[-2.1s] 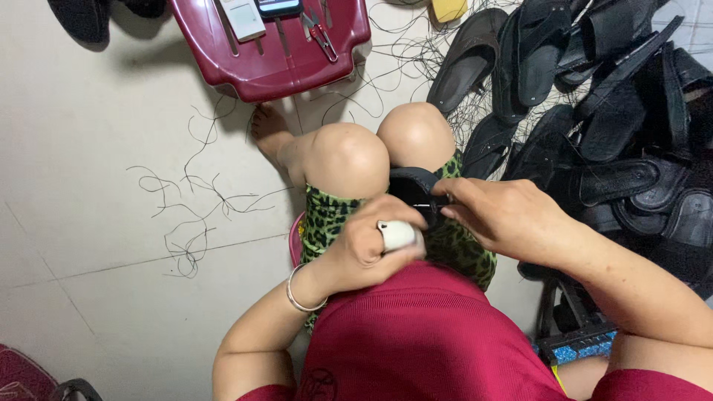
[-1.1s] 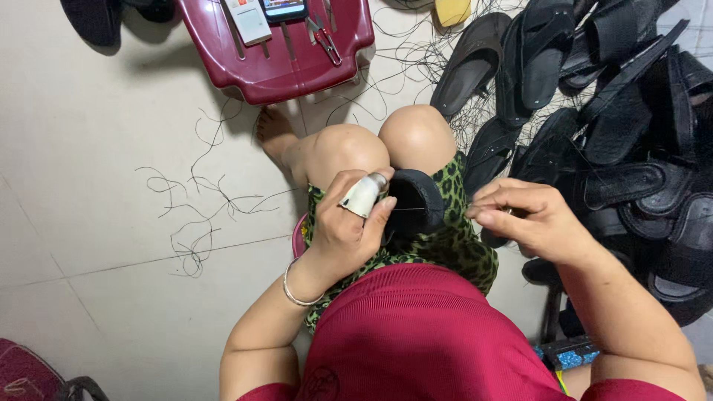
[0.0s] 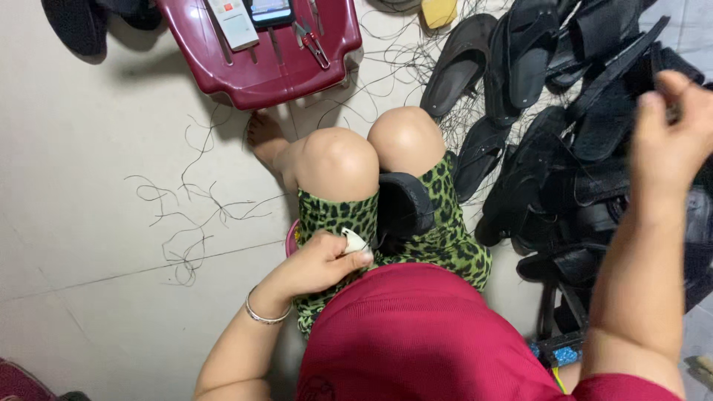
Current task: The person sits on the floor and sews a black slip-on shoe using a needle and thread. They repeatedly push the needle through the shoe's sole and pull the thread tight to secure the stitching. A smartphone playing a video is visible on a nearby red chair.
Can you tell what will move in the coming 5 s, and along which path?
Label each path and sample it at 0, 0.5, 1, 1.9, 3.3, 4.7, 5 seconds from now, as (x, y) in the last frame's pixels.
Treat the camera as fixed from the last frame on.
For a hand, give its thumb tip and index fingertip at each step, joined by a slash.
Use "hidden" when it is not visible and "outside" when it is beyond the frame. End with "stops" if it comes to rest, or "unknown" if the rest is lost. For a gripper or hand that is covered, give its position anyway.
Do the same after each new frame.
black slip-on sandal: (403, 205) (403, 205) (403, 205) (403, 205) (410, 198) (419, 222) (419, 222)
sewing awl needle: (672, 113) hidden hidden (471, 216) (425, 222) hidden hidden
black sewing thread: (381, 239) (381, 209) (331, 173) (394, 230) hidden (409, 234) (424, 235)
left hand: (371, 258)/(336, 266) (202, 152)/(238, 144) (344, 224)/(357, 206) (294, 239)/(286, 263) (431, 241)/(410, 205) (404, 219)/(397, 199) (390, 219)/(395, 208)
right hand: (652, 97)/(660, 77) (465, 217)/(447, 248) (425, 246)/(415, 230) (442, 215)/(456, 167) (447, 226)/(436, 212) (474, 259)/(474, 235) (486, 244)/(483, 265)

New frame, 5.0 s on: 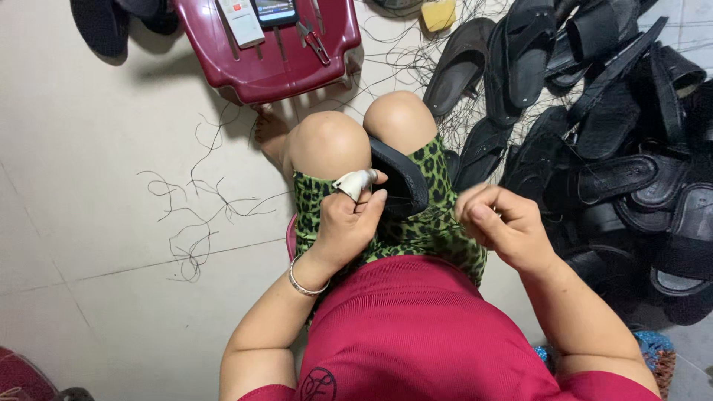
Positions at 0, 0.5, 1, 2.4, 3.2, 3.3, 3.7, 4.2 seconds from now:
black slip-on sandal: (401, 180) (401, 180) (401, 180) (401, 180) (401, 168) (405, 170) (407, 167) (394, 162)
sewing awl needle: hidden hidden hidden (458, 223) (426, 197) (426, 198) (460, 194) (418, 191)
left hand: (380, 191)/(385, 180) (380, 193)/(384, 183) (395, 215)/(404, 201) (434, 231)/(424, 225) (416, 217)/(392, 165) (419, 217)/(397, 161) (427, 207)/(403, 156) (404, 200)/(396, 181)
right hand: (471, 208)/(469, 232) (447, 225)/(444, 244) (418, 215)/(417, 214) (416, 230)/(415, 224) (458, 208)/(429, 191) (460, 211)/(430, 193) (477, 215)/(436, 188) (435, 193)/(423, 183)

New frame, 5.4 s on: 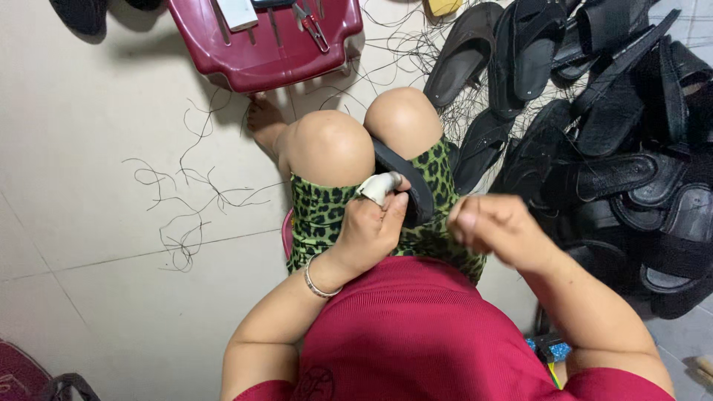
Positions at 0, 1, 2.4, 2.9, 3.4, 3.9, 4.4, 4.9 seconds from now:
sewing awl needle: hidden hidden (444, 202) (431, 203) (425, 203) (419, 202) hidden hidden
black sewing thread: hidden (401, 209) (385, 210) (408, 206) hidden hidden hidden (391, 212)
left hand: (404, 192)/(409, 182) (365, 211)/(387, 175) (221, 178)/(210, 175) (425, 222)/(401, 169) (424, 215)/(407, 162) (400, 199)/(400, 201) (417, 197)/(409, 198) (361, 211)/(370, 193)
right hand: (461, 218)/(464, 241) (446, 193)/(439, 178) (472, 220)/(444, 197) (471, 215)/(436, 198) (440, 201)/(435, 195) (437, 208)/(430, 199) (461, 214)/(471, 239) (532, 135)/(503, 138)

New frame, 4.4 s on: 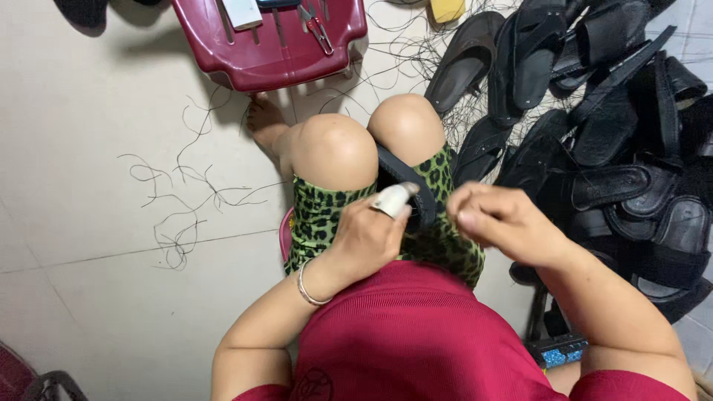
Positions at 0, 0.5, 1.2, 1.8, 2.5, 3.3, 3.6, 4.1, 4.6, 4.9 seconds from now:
black slip-on sandal: (408, 182) (401, 189) (401, 189) (389, 198) (383, 173) (399, 174) (399, 171) (393, 162) (396, 173) (394, 172)
black sewing thread: hidden (389, 218) (386, 205) (314, 156) (343, 237) hidden hidden hidden hidden hidden
left hand: (416, 204)/(408, 205) (360, 217)/(369, 199) (193, 150)/(228, 149) (317, 206)/(314, 184) (406, 262)/(380, 267) (425, 250)/(404, 193) (427, 246)/(405, 189) (429, 241)/(406, 186) (419, 270)/(415, 243) (407, 228)/(409, 221)
right hand: (459, 221)/(468, 246) (529, 144)/(500, 146) (456, 200)/(442, 232) (394, 197)/(393, 166) (408, 204)/(405, 182) (476, 246)/(442, 228) (471, 246)/(439, 227) (476, 252)/(438, 225) (446, 232)/(438, 218) (444, 237)/(436, 225)

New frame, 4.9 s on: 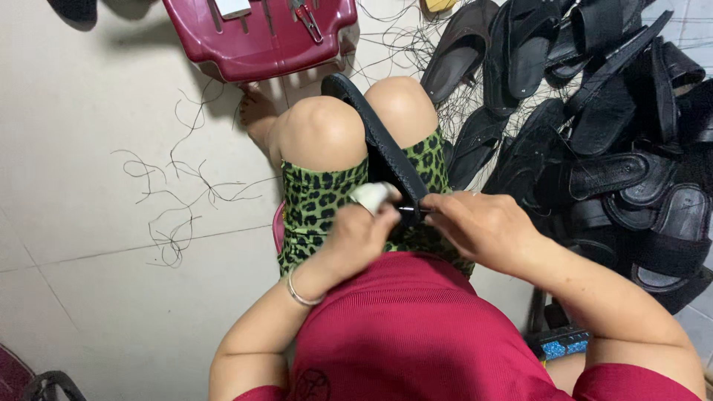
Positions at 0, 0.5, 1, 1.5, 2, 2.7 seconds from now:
sewing awl needle: (414, 209) (490, 214) (581, 175) (676, 134) (603, 155) (491, 187)
black sewing thread: hidden hidden (399, 231) (386, 221) (387, 209) (325, 211)
left hand: (396, 208)/(399, 201) (425, 224)/(412, 180) (378, 220)/(380, 213) (365, 255)/(364, 267) (200, 152)/(243, 161) (198, 184)/(216, 195)
right hand: (434, 217)/(427, 204) (475, 228)/(463, 194) (435, 235)/(416, 230) (655, 115)/(659, 101) (477, 213)/(448, 246) (489, 201)/(481, 154)

